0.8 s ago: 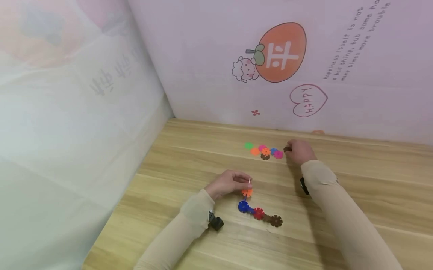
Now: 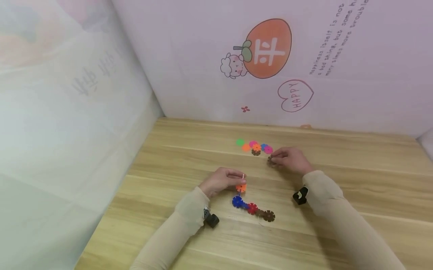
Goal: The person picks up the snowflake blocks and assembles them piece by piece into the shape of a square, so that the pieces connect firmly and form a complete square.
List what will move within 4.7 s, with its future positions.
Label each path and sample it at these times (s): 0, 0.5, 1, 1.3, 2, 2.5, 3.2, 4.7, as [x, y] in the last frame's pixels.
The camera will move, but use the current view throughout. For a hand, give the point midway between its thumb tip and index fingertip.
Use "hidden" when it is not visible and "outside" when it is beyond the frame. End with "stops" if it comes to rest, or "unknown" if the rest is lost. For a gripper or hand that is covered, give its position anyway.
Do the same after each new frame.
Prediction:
brown snowflake block: [271, 160] [259, 163] [249, 168] [247, 170] [245, 172] [244, 174] stops
right hand: [276, 158] [262, 161] [253, 166] [251, 169] [249, 171] [249, 173] [250, 172] [279, 152]

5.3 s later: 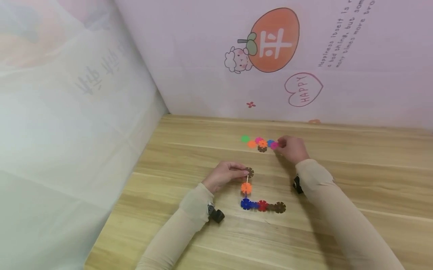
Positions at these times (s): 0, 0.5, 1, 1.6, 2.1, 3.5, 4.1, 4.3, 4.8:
pink snowflake block: [275, 146] [276, 146] [281, 156] [269, 168] [263, 175] [260, 178] [261, 179] [260, 179] [258, 177]
right hand: [281, 145] [282, 146] [285, 158] [273, 170] [268, 178] [265, 181] [264, 182] [264, 181] [279, 170]

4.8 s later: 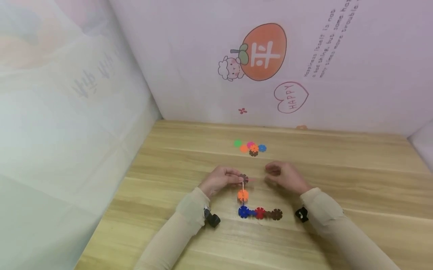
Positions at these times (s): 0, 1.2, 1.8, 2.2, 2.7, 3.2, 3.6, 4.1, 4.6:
light blue snowflake block: [262, 148] [262, 146] [267, 151] [272, 165] [268, 177] [263, 179] [262, 180] [261, 179] [259, 178]
right hand: [270, 173] [267, 147] [270, 150] [274, 165] [272, 176] [269, 178] [267, 180] [267, 178] [276, 165]

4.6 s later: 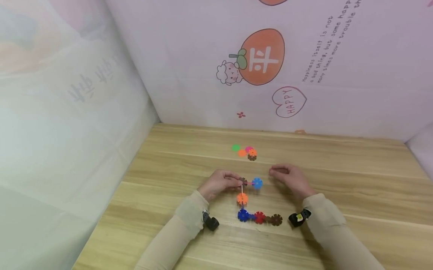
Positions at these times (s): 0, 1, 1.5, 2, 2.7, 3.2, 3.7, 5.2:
orange snowflake block: [252, 152] [252, 152] [253, 152] [262, 161] [268, 177] [267, 181] [266, 182] [263, 182]
brown snowflake block: [252, 157] [252, 157] [252, 158] [259, 166] stops
right hand: [274, 170] [259, 152] [258, 152] [266, 161] [272, 180] [272, 185] [271, 186] [273, 181]

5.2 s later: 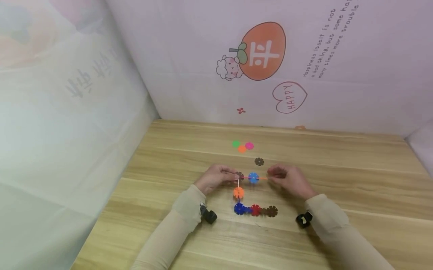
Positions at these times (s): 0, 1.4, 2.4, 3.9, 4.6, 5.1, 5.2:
brown snowflake block: [259, 161] [260, 162] [273, 179] [269, 179] stops
right hand: [273, 177] [264, 162] [278, 177] [273, 180] [273, 175] stops

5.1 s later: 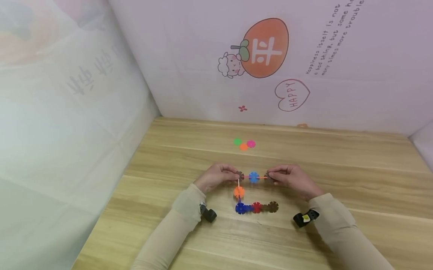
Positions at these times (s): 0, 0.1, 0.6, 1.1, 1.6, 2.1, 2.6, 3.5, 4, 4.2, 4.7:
multicolored snowflake block assembly: [243, 197] [243, 197] [242, 203] [243, 211] [244, 217] [243, 217] [243, 214] [242, 211] [245, 210] stops
brown snowflake block: [240, 175] [240, 176] [234, 186] [227, 199] [227, 213] [225, 214] [225, 213] [225, 213] [228, 212] stops
pink snowflake block: [246, 177] [246, 178] [240, 184] [234, 194] [230, 205] [228, 206] [227, 206] [226, 205] [229, 203] stops
light blue snowflake block: [254, 178] [254, 178] [246, 181] [239, 188] [234, 198] [231, 198] [229, 198] [227, 196] [230, 195] stops
orange snowflake block: [262, 178] [262, 178] [254, 179] [245, 183] [237, 189] [233, 190] [231, 189] [228, 187] [231, 187] stops
brown snowflake block: [269, 176] [268, 175] [259, 175] [248, 178] [240, 182] [237, 183] [233, 181] [230, 180] [232, 178] stops
pink snowflake block: [251, 143] [251, 143] [251, 143] [251, 143] [251, 143] [251, 143] [251, 143] [251, 144] [259, 156] [258, 163] [256, 173]
left hand: [243, 176] [243, 177] [237, 187] [234, 194] [242, 181] [240, 182] [235, 181] [232, 179] [235, 179] stops
right hand: [273, 174] [272, 174] [264, 174] [253, 174] [245, 179] [249, 171] [265, 151] [255, 143] [261, 157] [261, 164] [258, 176]

